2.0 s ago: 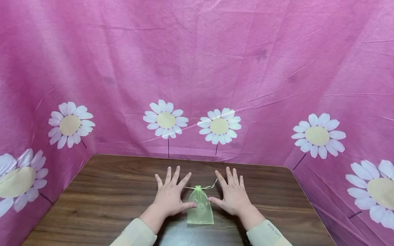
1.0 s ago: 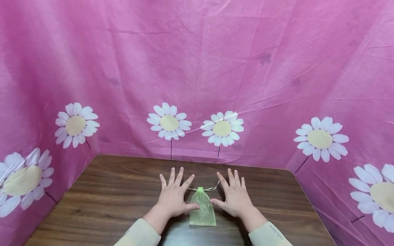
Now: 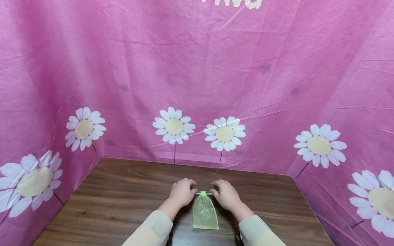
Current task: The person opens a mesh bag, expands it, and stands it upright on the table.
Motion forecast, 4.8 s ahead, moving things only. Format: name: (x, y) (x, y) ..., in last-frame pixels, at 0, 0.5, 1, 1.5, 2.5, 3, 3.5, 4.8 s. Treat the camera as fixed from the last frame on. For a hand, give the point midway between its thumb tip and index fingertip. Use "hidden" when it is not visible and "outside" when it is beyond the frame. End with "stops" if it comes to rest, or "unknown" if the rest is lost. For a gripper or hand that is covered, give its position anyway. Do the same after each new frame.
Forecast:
right hand: (215, 191) (212, 195) (211, 196) (209, 197) (210, 190) stops

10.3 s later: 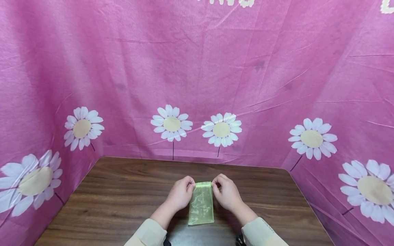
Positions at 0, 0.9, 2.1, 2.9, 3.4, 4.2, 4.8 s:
green mesh drawstring bag: (202, 204) (202, 207) (202, 205) (207, 208) (211, 206) (210, 207) (204, 208)
left hand: (197, 188) (195, 191) (199, 188) (201, 193) (203, 198) (201, 197) (196, 193)

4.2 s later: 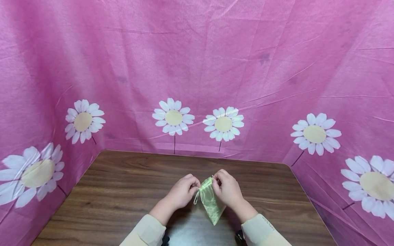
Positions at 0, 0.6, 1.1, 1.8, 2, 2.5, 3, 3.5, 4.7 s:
green mesh drawstring bag: (211, 201) (206, 202) (202, 203) (203, 204) (203, 204) (198, 206) (194, 207) (197, 205) (201, 208)
left hand: (203, 191) (197, 187) (194, 186) (198, 188) (197, 188) (197, 188) (199, 187) (197, 186) (197, 190)
right hand: (218, 183) (218, 184) (218, 186) (217, 187) (218, 188) (213, 187) (210, 199) (211, 198) (214, 194)

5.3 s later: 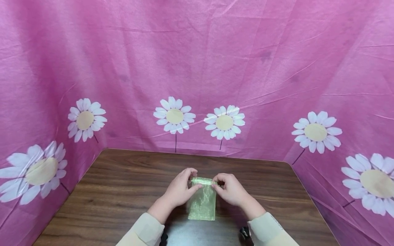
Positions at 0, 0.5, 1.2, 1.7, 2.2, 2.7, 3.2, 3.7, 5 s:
green mesh drawstring bag: (203, 199) (205, 197) (206, 189) (206, 185) (212, 181) (215, 180) (214, 182) (207, 180) (211, 189)
right hand: (216, 188) (217, 181) (221, 174) (216, 185) (220, 182) (223, 178) (223, 177) (218, 177) (213, 180)

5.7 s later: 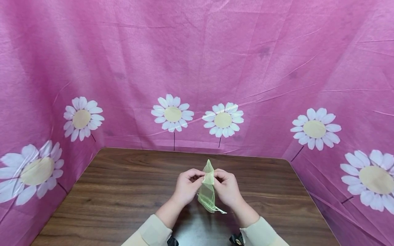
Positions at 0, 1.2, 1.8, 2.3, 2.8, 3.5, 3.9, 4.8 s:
green mesh drawstring bag: (207, 187) (205, 189) (203, 187) (202, 190) (204, 183) (204, 179) (201, 182) (199, 180)
left hand: (210, 178) (197, 180) (201, 181) (202, 184) (199, 181) (202, 184) (201, 185) (198, 186)
right hand: (211, 179) (218, 184) (218, 174) (212, 182) (215, 184) (214, 182) (213, 186) (212, 187)

